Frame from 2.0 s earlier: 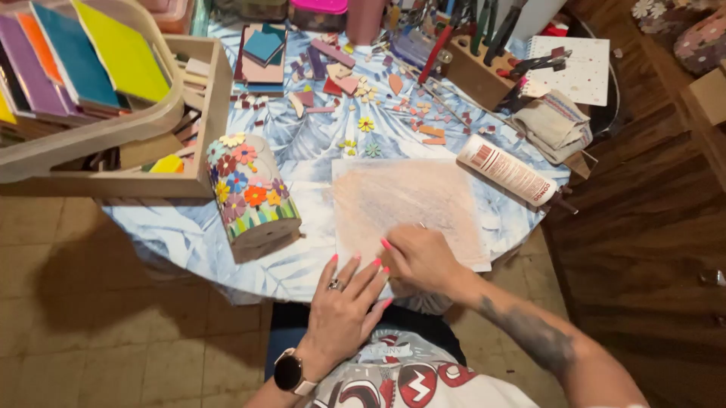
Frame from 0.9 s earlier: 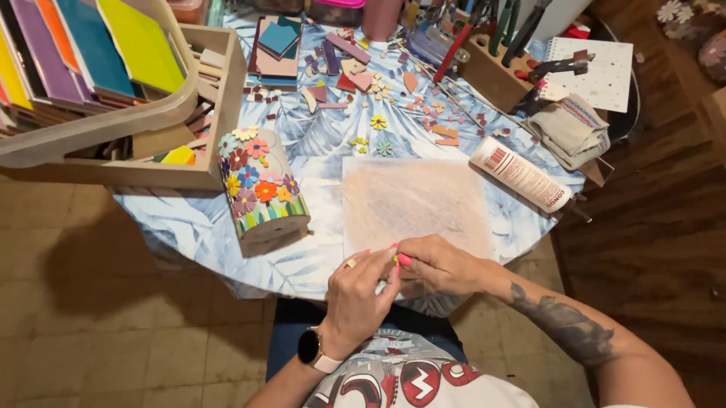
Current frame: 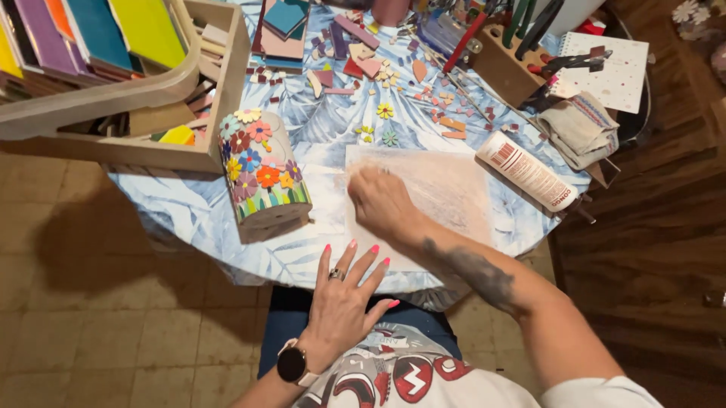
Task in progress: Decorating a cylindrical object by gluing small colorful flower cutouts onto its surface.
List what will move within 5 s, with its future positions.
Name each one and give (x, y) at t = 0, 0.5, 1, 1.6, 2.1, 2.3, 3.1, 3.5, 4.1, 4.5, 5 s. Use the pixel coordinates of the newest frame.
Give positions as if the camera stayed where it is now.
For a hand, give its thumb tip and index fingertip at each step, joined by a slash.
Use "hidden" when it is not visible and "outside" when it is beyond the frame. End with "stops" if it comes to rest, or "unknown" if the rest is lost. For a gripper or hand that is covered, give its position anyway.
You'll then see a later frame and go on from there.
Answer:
small yellow-green petal piece: hidden hidden hidden hidden hidden (410, 250) (414, 247) (415, 250) (414, 251) (415, 247) (425, 258)
left hand: (395, 302)/(386, 265) (398, 307)/(386, 263) (392, 311)/(386, 264) (393, 313)/(386, 265) (409, 274)/(404, 236) (408, 264)/(411, 238) (414, 256)/(417, 236) (414, 259)/(419, 239) (415, 261)/(418, 241) (415, 260)/(416, 240) (429, 265)/(421, 236)
right hand: (360, 187)/(360, 195) (417, 263)/(428, 257) (403, 263)/(414, 257) (369, 225)/(377, 225) (431, 242)/(447, 260) (418, 243)/(421, 264) (431, 244)/(411, 260) (429, 248)/(423, 272) (423, 250)/(418, 274) (428, 252)/(406, 264) (433, 255)/(423, 254)

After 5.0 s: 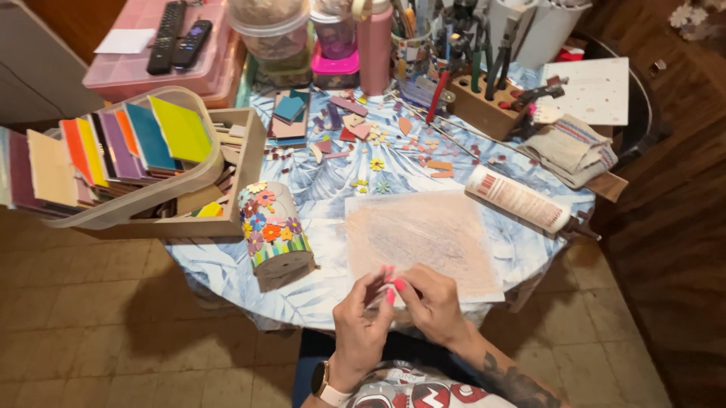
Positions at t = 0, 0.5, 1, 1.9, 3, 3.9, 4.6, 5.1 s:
white glue bottle: (520, 201) (520, 201) (520, 201) (520, 201) (520, 201) (514, 196) (568, 225) (584, 229)
small yellow-green petal piece: (390, 287) hidden hidden hidden hidden hidden (406, 288) (405, 290)
left hand: (392, 293)/(386, 268) (386, 299)/(394, 287) (390, 307)/(397, 316) (387, 335)/(381, 325) (380, 342)/(365, 309) (400, 289)/(399, 284) (402, 288)/(396, 292) (400, 286)/(394, 302)
right hand: (395, 284)/(390, 284) (395, 286)/(385, 268) (390, 311)/(377, 295) (395, 308)/(406, 310) (420, 294)/(437, 289) (498, 212)/(526, 192) (534, 259)/(566, 206) (541, 273)/(587, 234)

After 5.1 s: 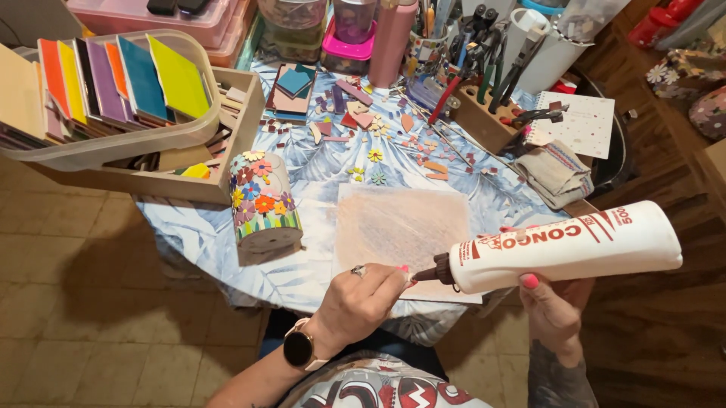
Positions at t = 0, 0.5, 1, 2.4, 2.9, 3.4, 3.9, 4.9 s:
white glue bottle: (564, 246) (564, 254) (545, 208) (484, 201) stops
small yellow-green petal piece: (408, 278) (409, 278) (411, 283) hidden hidden (250, 173) (250, 172) (261, 169)
left hand: (404, 273)/(395, 288) (406, 274)/(395, 290) (410, 286)/(406, 286) (304, 225)/(336, 223) (252, 218)/(279, 200) (196, 201)/(216, 191) (203, 195)/(219, 185) (229, 171)/(239, 160)
right hand: (523, 281)/(571, 250) (521, 281)/(559, 238) (505, 247)/(532, 206) (306, 206)/(304, 197) (261, 161)/(248, 150) (252, 173)/(240, 169) (252, 170)/(239, 166) (280, 171)/(273, 167)

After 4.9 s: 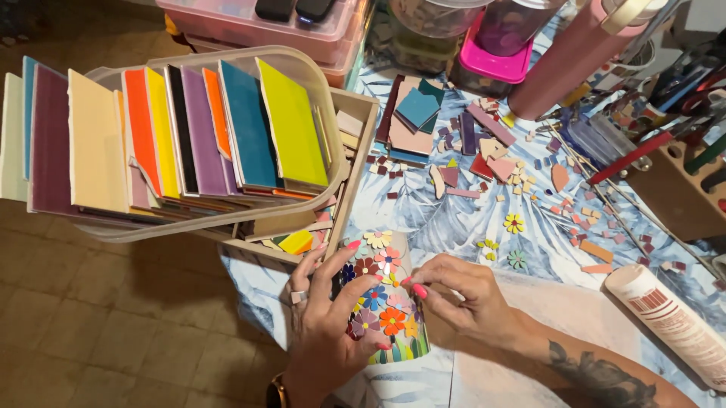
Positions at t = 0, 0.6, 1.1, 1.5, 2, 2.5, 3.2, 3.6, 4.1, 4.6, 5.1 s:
left hand: (384, 346)/(376, 282) (390, 356)/(378, 290) (391, 356)/(378, 290) (393, 355)/(378, 290) (394, 356)/(377, 292) (393, 357)/(377, 293) (372, 374)/(361, 299) (361, 397)/(357, 323) (370, 396)/(369, 324) (367, 393)/(367, 323) (366, 402)/(365, 327)
right hand: (423, 291)/(411, 280) (423, 304)/(403, 292) (411, 310)/(398, 290) (409, 309)/(396, 288) (425, 288)/(403, 287) (417, 291)/(399, 285) (451, 281)/(434, 270) (448, 298)/(430, 285) (424, 292)/(407, 283) (424, 292)/(404, 284) (430, 286)/(412, 276)

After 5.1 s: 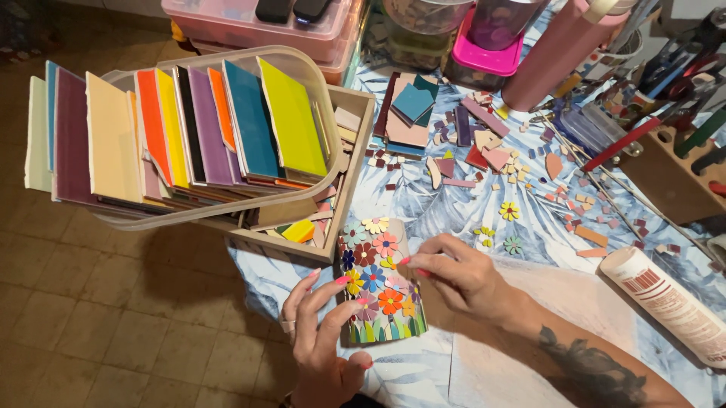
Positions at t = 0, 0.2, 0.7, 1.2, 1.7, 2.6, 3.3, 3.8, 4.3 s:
small yellow-green petal piece: (487, 243) (487, 243) (487, 243) (487, 243) (487, 243) hidden hidden outside hidden
left hand: (362, 365)/(363, 303) (372, 381)/(375, 324) (495, 397)/outside (515, 379)/(519, 371) (506, 383)/(508, 369) outside/(532, 380) outside outside outside
right hand: (425, 267)/(407, 258) (455, 258)/(441, 247) (542, 238)/(538, 231) (516, 247)/(508, 236) (497, 241)/(490, 232) (518, 291)/(509, 279) outside outside outside

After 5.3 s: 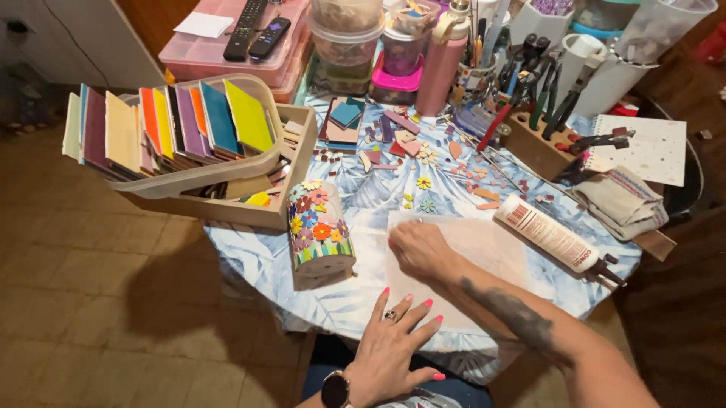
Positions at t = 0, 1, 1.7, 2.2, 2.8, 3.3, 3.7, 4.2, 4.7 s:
small yellow-green petal piece: hidden (447, 287) hidden hidden hidden hidden hidden (426, 262) (425, 265)
left hand: (440, 375)/(440, 322) (442, 299)/(452, 278) (444, 302)/(446, 283) (444, 341)/(437, 309) (435, 355)/(428, 316) (437, 359)/(428, 316) (440, 319)/(433, 283) (420, 275)/(426, 248) (422, 275)/(428, 260)
right hand: (394, 248)/(402, 252) (454, 286)/(451, 301) (449, 287)/(440, 295) (473, 314)/(486, 317) (428, 292)/(441, 295) (404, 259)/(412, 257) (485, 273)/(496, 276) (434, 263)/(432, 273) (432, 264)/(439, 282)

